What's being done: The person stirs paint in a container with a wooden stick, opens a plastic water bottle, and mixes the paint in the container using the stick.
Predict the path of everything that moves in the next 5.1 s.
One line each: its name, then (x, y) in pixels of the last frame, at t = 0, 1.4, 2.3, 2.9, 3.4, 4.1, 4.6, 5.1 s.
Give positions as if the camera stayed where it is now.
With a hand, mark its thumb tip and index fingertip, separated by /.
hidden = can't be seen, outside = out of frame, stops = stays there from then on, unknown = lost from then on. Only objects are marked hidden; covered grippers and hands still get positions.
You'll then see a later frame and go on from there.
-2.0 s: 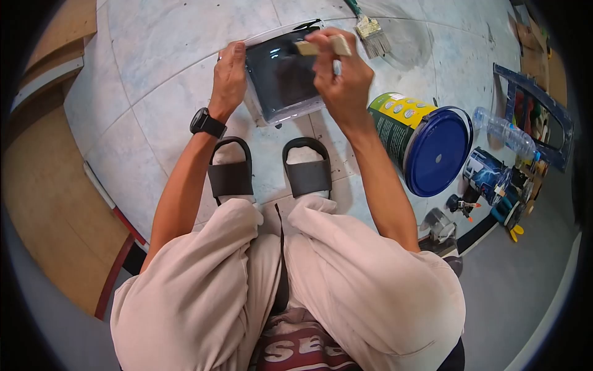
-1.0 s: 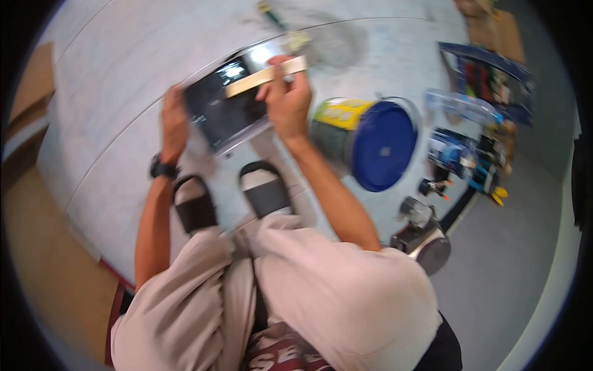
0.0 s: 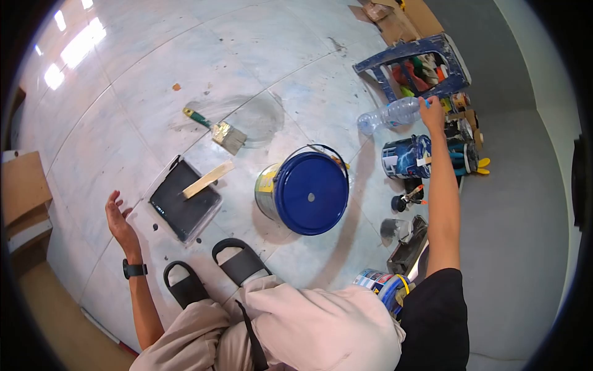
clear plastic water bottle: (394, 114) (141, 270) (145, 255) (145, 252) (145, 249) (161, 169) (310, 68) (325, 113)
blue bottle cap: (427, 103) (152, 245) (220, 192) (222, 190) (182, 198) (196, 136) (359, 34) hidden
left hand: (112, 203)/(118, 191) (140, 301)/(137, 242) (147, 275)/(134, 233) unknown
right hand: (421, 96)/(429, 99) (158, 260)/(141, 246) (210, 198)/(216, 190) (213, 196)/(218, 187) (180, 210)/(175, 194) (206, 165)/(179, 129) (355, 42)/(363, 41) (355, 88)/(364, 90)

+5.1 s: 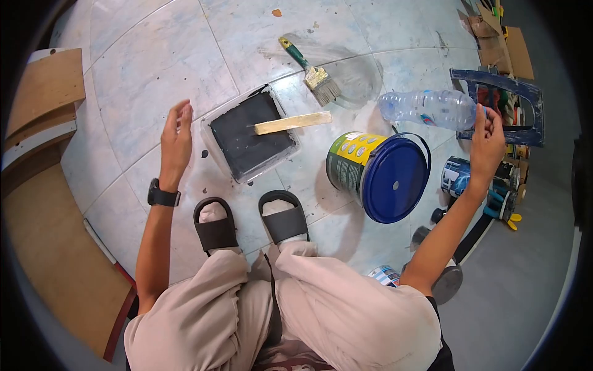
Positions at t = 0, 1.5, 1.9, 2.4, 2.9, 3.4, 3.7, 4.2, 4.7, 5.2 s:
wooden stir stick: (291, 122) (271, 146) (270, 151) (277, 127) (265, 147) (284, 138) (271, 146) (289, 130) (269, 131) (241, 141)
clear square paint container: (250, 134) (238, 139) (242, 138) (243, 136) (243, 136) (245, 137) (246, 136) (245, 139) stops
left hand: (186, 108)/(188, 100) (203, 115)/(210, 127) (202, 115)/(210, 126) (119, 129)/(173, 95) (195, 115)/(201, 106) (214, 120)/(218, 122) (209, 120)/(215, 113) (203, 115)/(221, 106) (203, 120)/(218, 111) (203, 121)/(219, 111)
right hand: (478, 105)/(480, 110) (291, 137)/(288, 134) (288, 137)/(286, 136) (301, 125)/(293, 126) (282, 136)/(276, 138) (305, 127)/(299, 128) (289, 131)/(284, 132) (308, 122)/(304, 125) (275, 126)/(278, 124) (255, 131)/(257, 129)

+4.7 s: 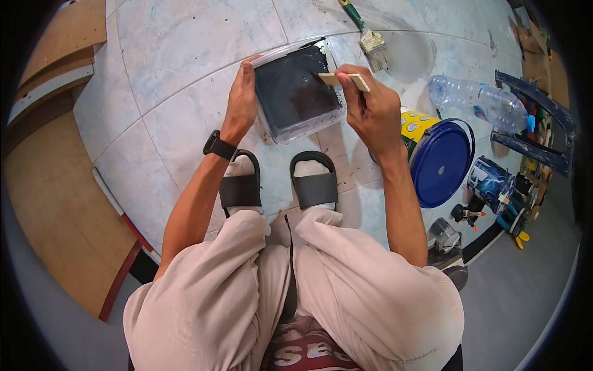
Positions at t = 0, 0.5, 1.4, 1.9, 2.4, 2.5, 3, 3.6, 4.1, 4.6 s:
wooden stir stick: (341, 80) (303, 84) (322, 114) (328, 112) (328, 110) (306, 116) (304, 117) (301, 91) (323, 116) (319, 112)
right hand: (340, 78)/(342, 76) (313, 79)/(315, 78) (323, 104)/(326, 104) (332, 100)/(336, 99) (330, 103)/(333, 102) (310, 109)/(312, 108) (308, 111)/(310, 106) (307, 90)/(309, 85) (330, 109)/(331, 107) (325, 104)/(325, 103)

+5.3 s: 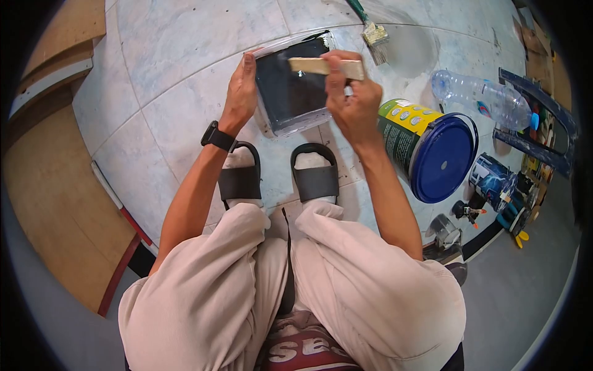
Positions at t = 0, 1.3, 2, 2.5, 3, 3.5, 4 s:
wooden stir stick: (322, 66) (307, 74) (323, 80) (317, 101) (320, 115) (337, 102) (330, 113)
right hand: (331, 61)/(331, 61) (322, 72)/(317, 70) (330, 80)/(326, 77) (324, 101)/(324, 99) (335, 106)/(332, 105) (346, 98)/(346, 94) (327, 108)/(333, 107)

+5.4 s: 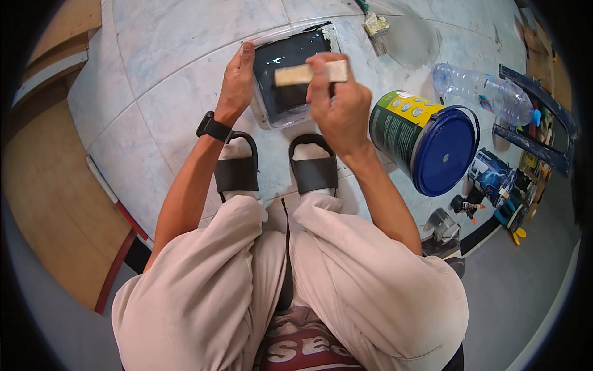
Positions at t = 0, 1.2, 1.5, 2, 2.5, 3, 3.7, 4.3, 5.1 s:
wooden stir stick: (306, 74) (322, 80) (312, 86) (319, 45) (318, 57) (320, 56) (345, 75) (357, 85) (367, 75)
left hand: (249, 42)/(268, 41) (248, 43)/(265, 41) (248, 43)/(265, 42) (248, 42)/(265, 41) (247, 42)/(267, 43) (245, 44)/(263, 41) (240, 46)/(259, 42) (231, 49)/(250, 41) (227, 46)/(249, 41)
right hand: (312, 68)/(314, 68) (329, 72)/(331, 72) (313, 86)/(314, 82) (324, 44)/(322, 38) (322, 64)/(321, 61) (323, 73)/(320, 57) (346, 73)/(347, 71) (386, 77)/(369, 81) (443, 90)/(408, 78)

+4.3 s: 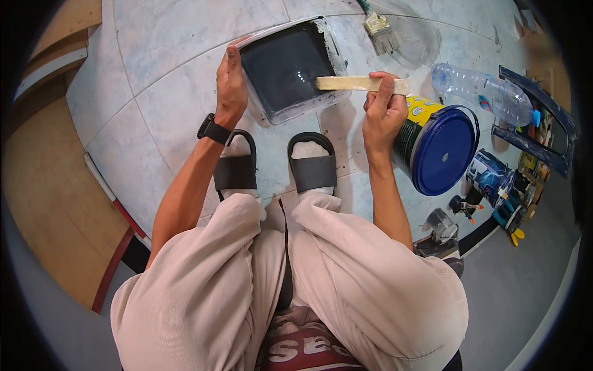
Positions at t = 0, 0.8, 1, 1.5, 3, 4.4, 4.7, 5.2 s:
wooden stir stick: (357, 83) (367, 73) (389, 85) (412, 108) (353, 82) stops
clear square paint container: (288, 70) (289, 68) (290, 69) (298, 63) (294, 72) (307, 65) stops
clear plastic water bottle: (485, 94) (485, 94) (485, 94) (485, 94) (491, 96) (249, 168) (227, 137) (228, 117)
blue bottle cap: (536, 118) (536, 118) (536, 118) (536, 118) (540, 122) (306, 141) (318, 152) (295, 166)
left hand: (231, 47)/(250, 39) (227, 44)/(248, 39) (228, 41)/(251, 40) (221, 39)/(254, 36) (243, 42)/(253, 40) (239, 223)/(264, 111) (225, 193)/(236, 97) (230, 165)/(228, 86)
right hand: (386, 76)/(368, 79) (443, 89)/(409, 76) (478, 127)/(442, 92) (512, 197)/(481, 138) (540, 112)/(545, 119) (310, 168)/(291, 146) (320, 167)/(312, 143) (297, 179)/(298, 165)

